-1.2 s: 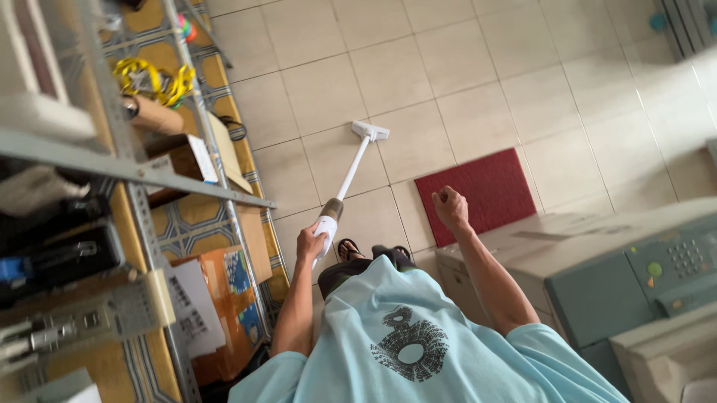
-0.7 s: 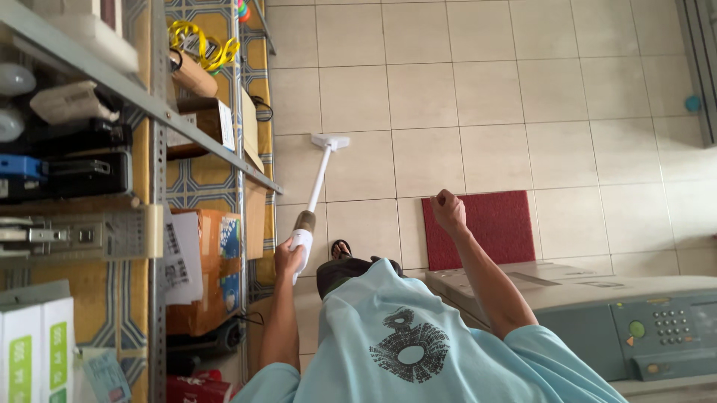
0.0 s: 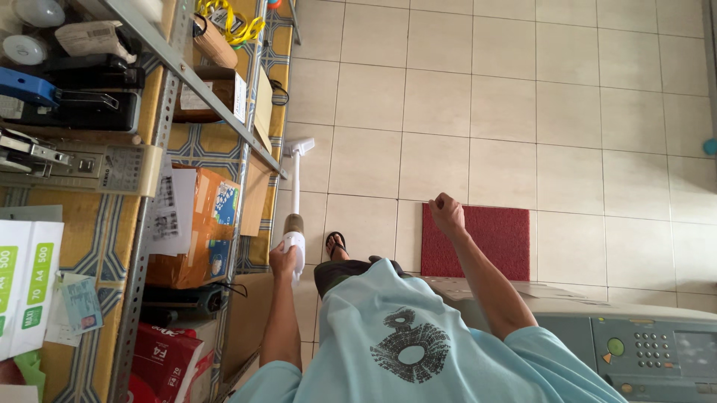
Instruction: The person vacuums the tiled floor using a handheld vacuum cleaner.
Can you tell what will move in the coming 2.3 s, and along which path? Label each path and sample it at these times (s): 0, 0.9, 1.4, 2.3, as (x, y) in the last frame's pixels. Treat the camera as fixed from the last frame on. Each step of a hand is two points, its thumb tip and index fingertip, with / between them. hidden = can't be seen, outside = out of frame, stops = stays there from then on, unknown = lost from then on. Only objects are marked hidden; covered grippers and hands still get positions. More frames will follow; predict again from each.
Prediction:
white stick vacuum cleaner: (296, 207) (354, 209) (380, 216) (343, 225)
left hand: (295, 243)/(287, 236) (347, 246)/(336, 234) (363, 251)/(356, 237) (322, 263)/(318, 251)
right hand: (430, 200)/(437, 208) (468, 215)/(473, 222) (474, 227)/(481, 236) (428, 236)/(435, 243)

